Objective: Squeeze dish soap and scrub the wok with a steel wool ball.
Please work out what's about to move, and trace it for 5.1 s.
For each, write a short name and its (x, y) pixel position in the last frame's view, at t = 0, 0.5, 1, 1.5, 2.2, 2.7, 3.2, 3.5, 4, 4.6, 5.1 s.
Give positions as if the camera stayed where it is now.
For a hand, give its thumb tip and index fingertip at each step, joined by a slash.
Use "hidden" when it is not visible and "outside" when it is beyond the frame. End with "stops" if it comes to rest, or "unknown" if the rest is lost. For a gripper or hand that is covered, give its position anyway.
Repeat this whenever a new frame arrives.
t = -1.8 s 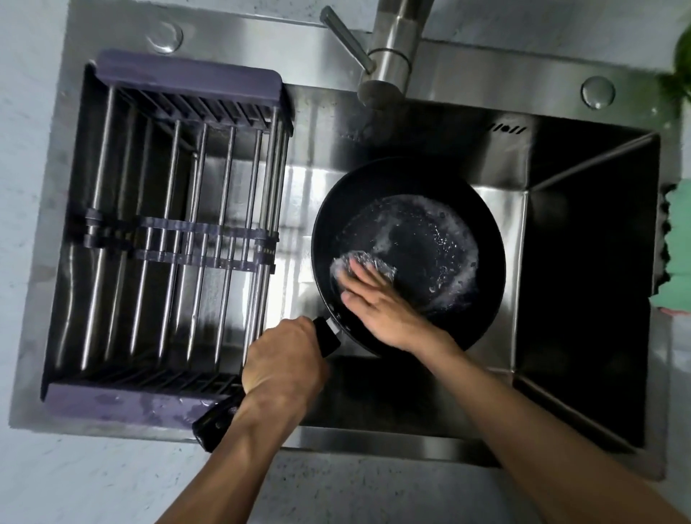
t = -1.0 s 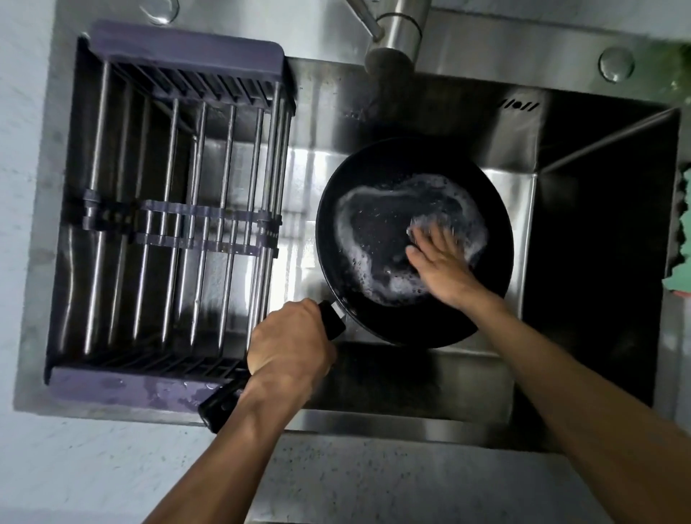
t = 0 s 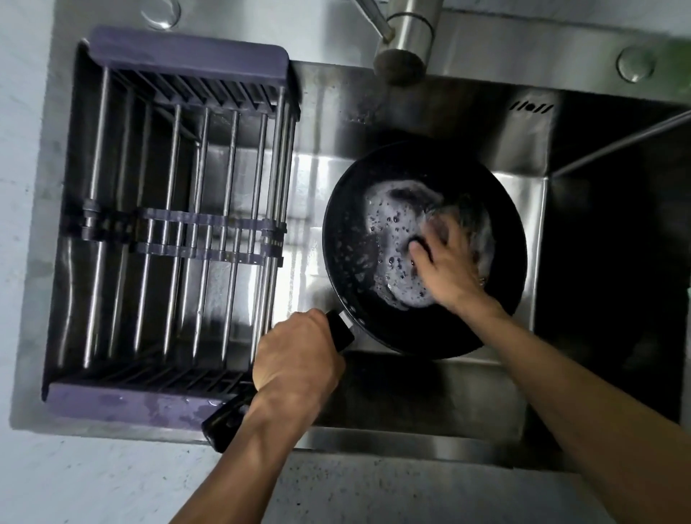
steel wool ball: (446, 224) (395, 274) (363, 275) (442, 230) (406, 247) (451, 187) (376, 281) (374, 299) (433, 254) (449, 233) (365, 265)
right hand: (403, 241)/(413, 218) (396, 304)/(387, 285) (367, 297)/(351, 275) (398, 260)/(400, 237) (371, 265)/(372, 241) (439, 239)/(446, 211) (378, 302)/(368, 280) (375, 307)/(366, 291) (406, 276)/(405, 252) (415, 252)/(414, 233) (361, 264)/(355, 240)

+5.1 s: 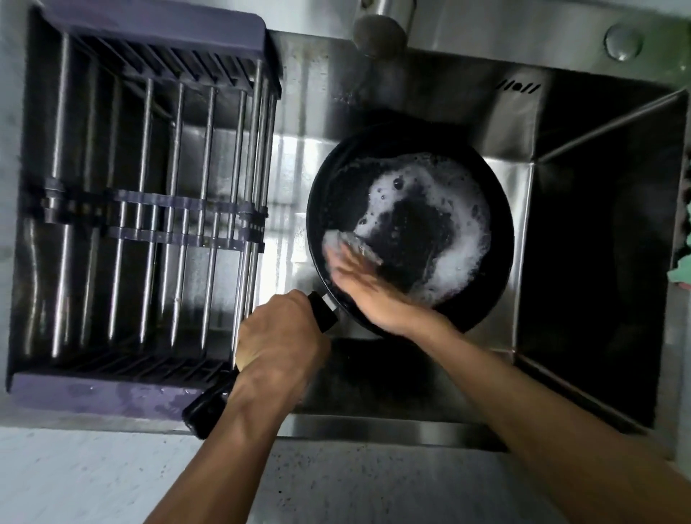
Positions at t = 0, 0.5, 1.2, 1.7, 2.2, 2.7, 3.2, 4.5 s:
steel wool ball: (349, 251) (434, 187) (365, 293) (417, 307) (364, 240) (428, 246) (340, 210) (433, 163)
right hand: (344, 249)/(339, 225) (393, 208)/(403, 178) (375, 294)/(364, 279) (393, 316)/(383, 298) (361, 253)/(356, 229) (400, 257)/(396, 239) (344, 220)/(343, 195) (405, 202)/(412, 169)

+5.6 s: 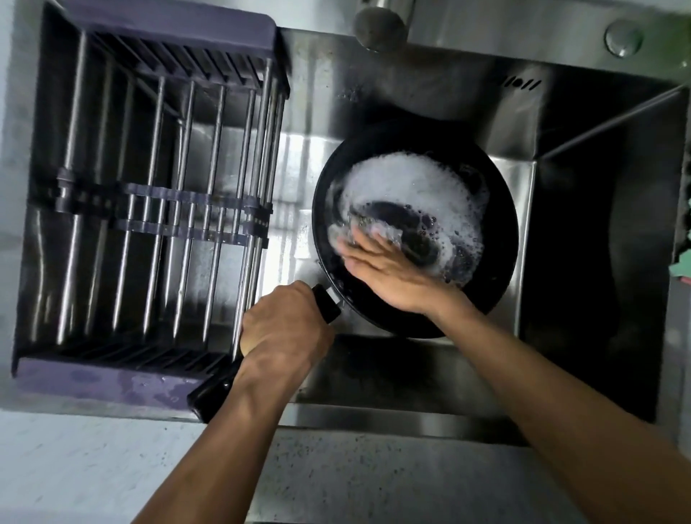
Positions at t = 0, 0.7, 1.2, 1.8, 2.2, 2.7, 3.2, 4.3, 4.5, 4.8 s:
steel wool ball: (362, 238) (407, 311) (390, 295) (436, 214) (421, 254) (402, 150) (339, 186) (448, 292) (466, 282) (446, 300)
right hand: (366, 268)/(354, 246) (401, 316)/(393, 300) (365, 286)/(354, 275) (396, 245)/(393, 234) (379, 264)/(375, 241) (363, 176)/(377, 142) (327, 187)/(336, 158) (422, 312)/(415, 290) (432, 310)/(426, 290) (448, 300)/(440, 279)

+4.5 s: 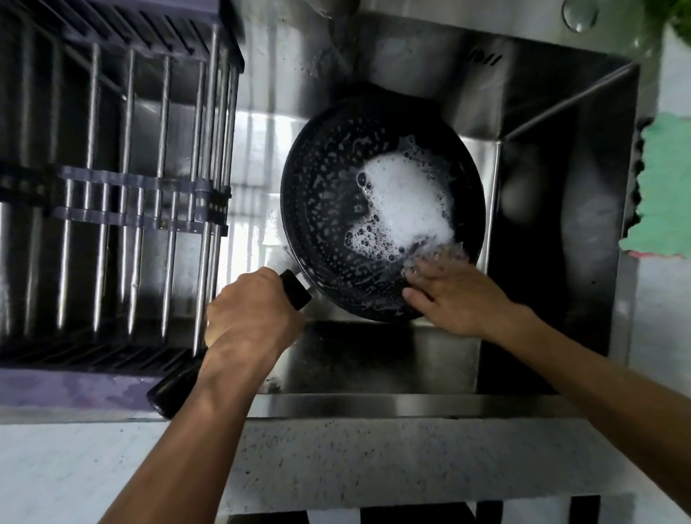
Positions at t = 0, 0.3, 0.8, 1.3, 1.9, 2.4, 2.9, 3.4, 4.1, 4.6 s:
steel wool ball: (434, 263) (416, 280) (459, 211) (442, 193) (423, 149) (398, 140) (324, 139) (357, 172) (377, 161) (372, 235)
right hand: (401, 292)/(396, 271) (417, 281)/(410, 260) (421, 257)/(422, 236) (421, 220)/(426, 196) (396, 201)/(399, 177) (346, 147)/(373, 123) (293, 180)/(306, 139) (340, 192)/(336, 167) (355, 197)/(352, 174) (331, 262)/(319, 263)

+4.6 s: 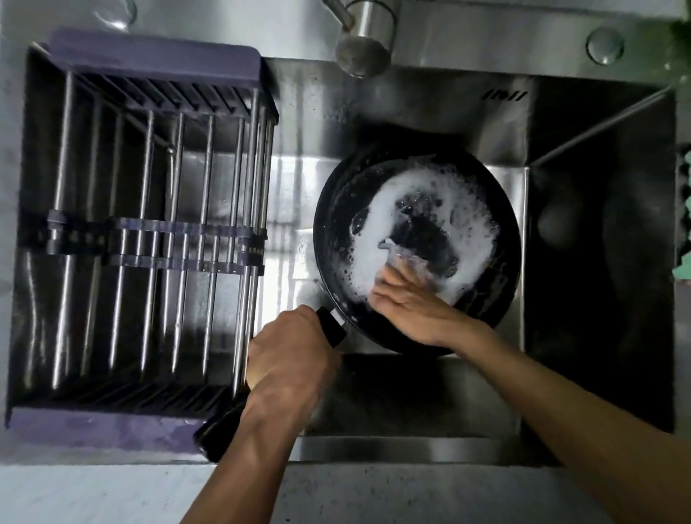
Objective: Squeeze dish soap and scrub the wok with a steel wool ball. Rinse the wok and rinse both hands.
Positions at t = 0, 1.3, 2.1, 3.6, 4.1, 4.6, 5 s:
steel wool ball: (403, 268) (393, 285) (486, 244) (481, 241) (503, 247) (533, 255) (560, 263)
metal faucet lever: (338, 12) (338, 12) (338, 12) (320, 29) stops
left hand: (316, 342)/(311, 326) (318, 344)/(312, 324) (316, 297)/(291, 256) (351, 110)/(362, 53) (506, 183)/(531, 187) (572, 198)/(601, 173) (565, 190)/(613, 193)
right hand: (362, 296)/(350, 297) (368, 294)/(360, 277) (481, 264)/(478, 225) (476, 232)/(476, 219) unknown

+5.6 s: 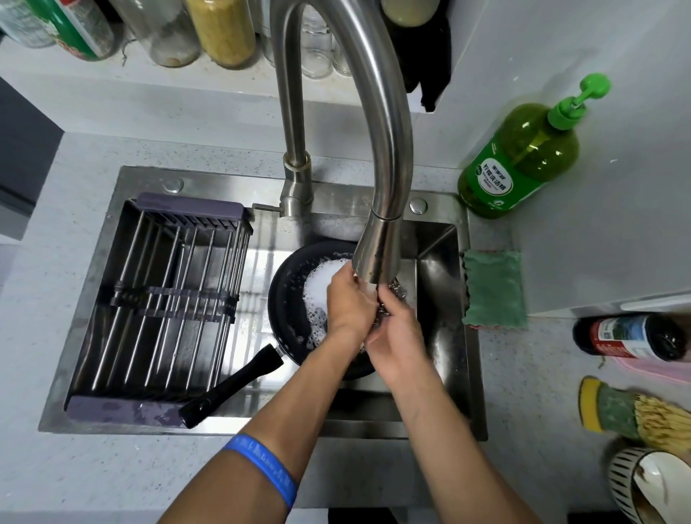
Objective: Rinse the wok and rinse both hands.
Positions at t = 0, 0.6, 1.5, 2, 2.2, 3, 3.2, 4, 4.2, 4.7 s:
steel wool ball: (389, 299) (363, 305) hidden hidden hidden (459, 280) (492, 227) (493, 233) stops
left hand: (373, 275)/(374, 278) (362, 273)/(376, 279) (368, 284)/(382, 283) (375, 295)/(385, 295) (382, 281)/(391, 294) (364, 303)/(375, 302) (363, 308)/(372, 309) (359, 286)/(353, 289) (367, 283)/(373, 278) (359, 295)/(354, 287)
right hand: (376, 286)/(360, 282) (356, 281)/(353, 280) (356, 281)/(353, 274) (372, 285)/(348, 284) (371, 285)/(355, 279) (456, 279)/(457, 267) (497, 222)/(501, 213) (364, 294)/(354, 281) (364, 277)/(356, 274) (348, 282)/(337, 286)

